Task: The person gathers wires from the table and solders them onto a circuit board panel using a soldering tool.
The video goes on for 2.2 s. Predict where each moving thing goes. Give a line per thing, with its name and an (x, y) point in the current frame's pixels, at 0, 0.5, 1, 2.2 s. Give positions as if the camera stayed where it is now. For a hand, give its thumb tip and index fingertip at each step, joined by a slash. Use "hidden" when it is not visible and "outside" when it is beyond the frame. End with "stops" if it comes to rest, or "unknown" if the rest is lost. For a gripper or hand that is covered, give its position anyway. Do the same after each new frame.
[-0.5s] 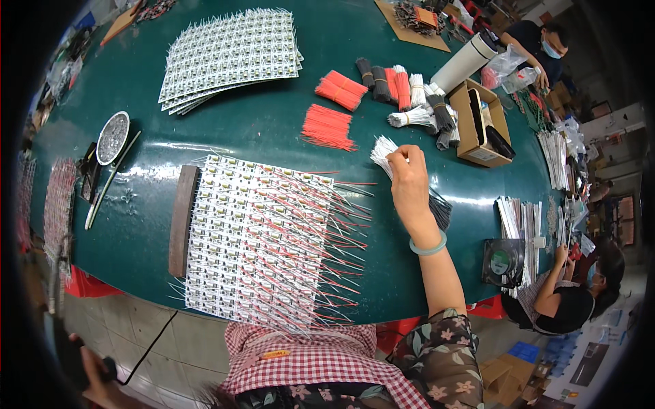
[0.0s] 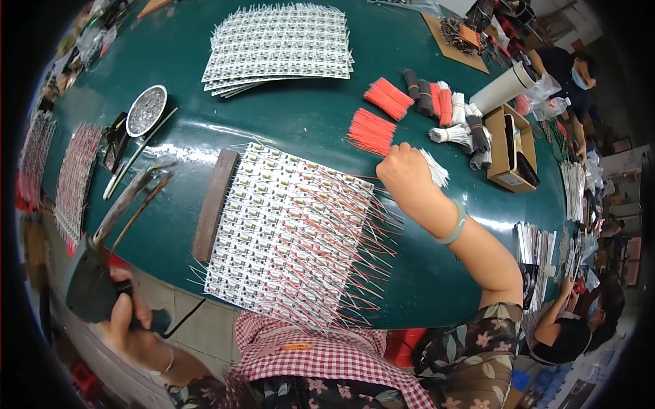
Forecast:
dark green soldering gun: (98, 261) (145, 217) (161, 210) (251, 188)
small bunch of white wires: (377, 178) (405, 178) (393, 193) hidden
left hand: (119, 300)/(110, 266) (166, 251)/(161, 229) (179, 243)/(172, 221) (285, 213)/(280, 218)
right hand: (400, 176)/(396, 175) (419, 182)/(419, 181) (412, 186)/(413, 184) (335, 206)/(318, 170)

